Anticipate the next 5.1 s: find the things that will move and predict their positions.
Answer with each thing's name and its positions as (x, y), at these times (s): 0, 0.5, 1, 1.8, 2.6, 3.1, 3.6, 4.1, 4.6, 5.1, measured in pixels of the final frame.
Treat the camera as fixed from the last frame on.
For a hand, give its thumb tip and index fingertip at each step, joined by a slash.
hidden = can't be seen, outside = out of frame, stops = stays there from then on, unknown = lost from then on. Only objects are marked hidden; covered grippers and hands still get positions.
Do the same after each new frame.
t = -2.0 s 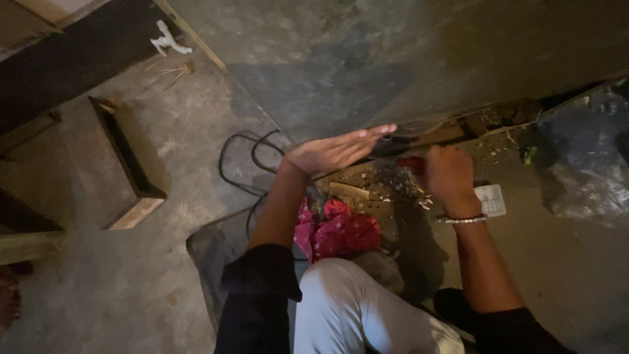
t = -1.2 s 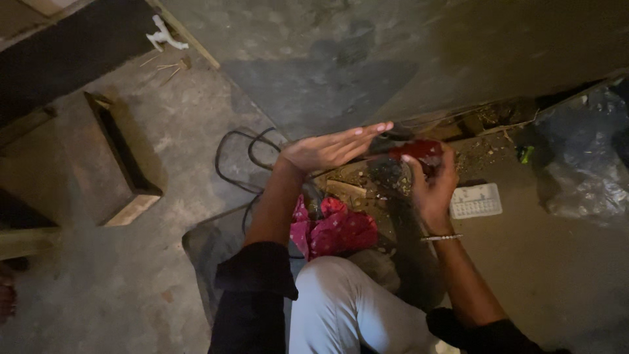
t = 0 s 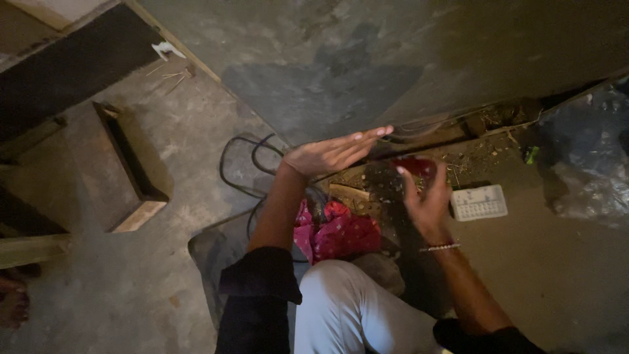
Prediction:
red-handled hand tool: (409, 165) (415, 169) (410, 173) (395, 173) (401, 173) (410, 155) (402, 174) (417, 148) (413, 156) (403, 155)
right hand: (405, 168)/(420, 154) (409, 169)/(424, 160) (404, 177)/(418, 165) (391, 178)/(408, 169) (395, 174)/(414, 165) (403, 157)/(422, 142) (395, 173)/(411, 166) (414, 153)/(441, 139) (406, 159)/(446, 146) (400, 159)/(429, 142)

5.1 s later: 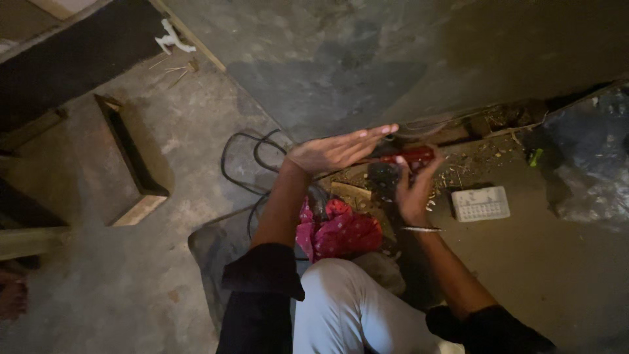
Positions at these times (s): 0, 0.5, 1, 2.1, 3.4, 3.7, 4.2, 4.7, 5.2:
red-handled hand tool: (407, 155) (421, 148) (413, 158) (413, 156) (411, 163) (403, 164) (395, 171) (381, 177) (372, 190)
right hand: (404, 160)/(433, 143) (413, 151)/(445, 136) (404, 160)/(438, 146) (406, 154)/(441, 145) (414, 166)/(439, 156) (401, 170)/(423, 161) (393, 174)/(414, 162) (382, 187)/(393, 177) (368, 194)/(376, 184)

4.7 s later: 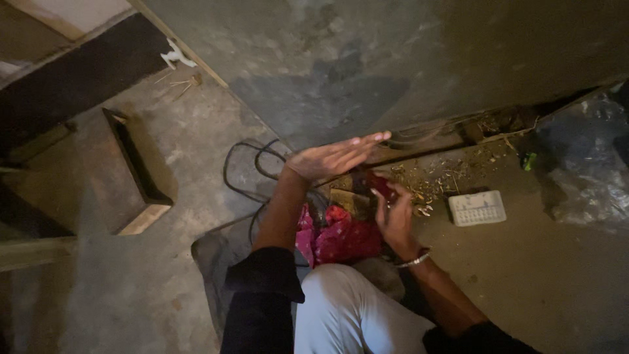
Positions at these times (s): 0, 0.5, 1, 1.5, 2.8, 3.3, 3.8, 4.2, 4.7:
red-handled hand tool: (377, 184) (369, 196) (367, 192) (374, 188) (388, 179) (389, 179) (386, 172) (394, 171) (395, 170)
right hand: (379, 194)/(388, 183) (365, 200)/(372, 190) (361, 202)/(363, 189) (366, 193)/(383, 184) (382, 184)/(403, 173) (383, 184)/(402, 173) (381, 179)/(399, 167) (385, 174)/(404, 164) (388, 174)/(406, 162)

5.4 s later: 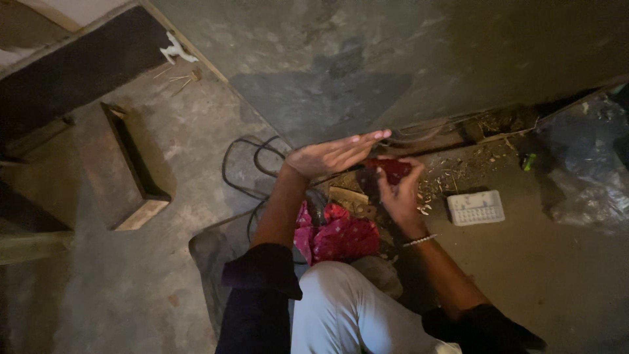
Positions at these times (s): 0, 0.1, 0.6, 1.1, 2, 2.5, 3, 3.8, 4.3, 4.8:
red-handled hand tool: (388, 167) (395, 168) (377, 182) (376, 176) (373, 177) (367, 191) (367, 191) (368, 192) (383, 192) (387, 180)
right hand: (383, 174)/(400, 162) (385, 170)/(407, 159) (371, 189)/(386, 182) (375, 186)/(384, 182) (373, 191)/(379, 186) (372, 206)/(366, 201) (368, 201)/(366, 204) (373, 209)/(367, 206) (379, 198)/(381, 189) (383, 186)/(399, 177)

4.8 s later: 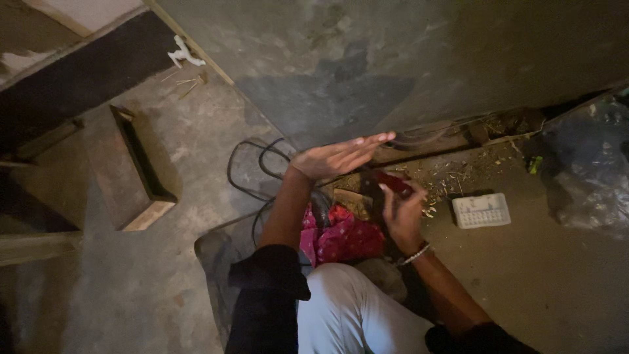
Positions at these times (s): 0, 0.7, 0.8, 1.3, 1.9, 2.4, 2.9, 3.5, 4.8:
red-handled hand tool: (391, 183) (386, 186) (383, 186) (371, 190) (352, 195) (346, 192) (342, 191) (382, 172) (397, 174)
right hand: (387, 188)/(404, 179) (384, 190)/(398, 184) (381, 191)/(395, 185) (368, 197)/(371, 184) (367, 208)/(356, 201) (356, 201)/(344, 201) (353, 200)/(343, 193) (379, 176)/(397, 169) (395, 180)/(417, 177)

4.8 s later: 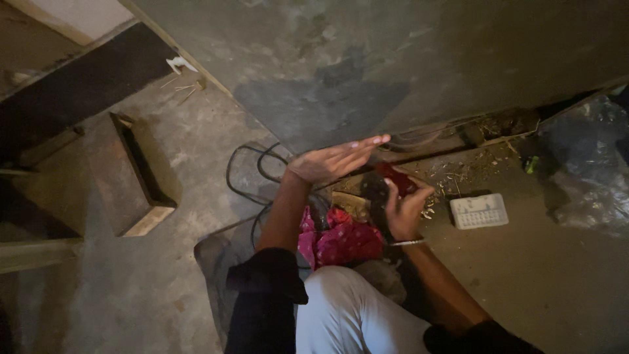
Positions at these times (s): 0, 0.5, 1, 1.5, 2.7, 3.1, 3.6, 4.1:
red-handled hand tool: (392, 176) (383, 180) (380, 188) (370, 193) (386, 185) (382, 185) (385, 194) (373, 192)
right hand: (390, 182)/(412, 178) (381, 187)/(398, 181) (378, 194)/(394, 188) (374, 205)/(371, 196) (380, 188)/(384, 175) (379, 188)/(385, 179) (377, 194)/(382, 185) (366, 196)/(370, 187)

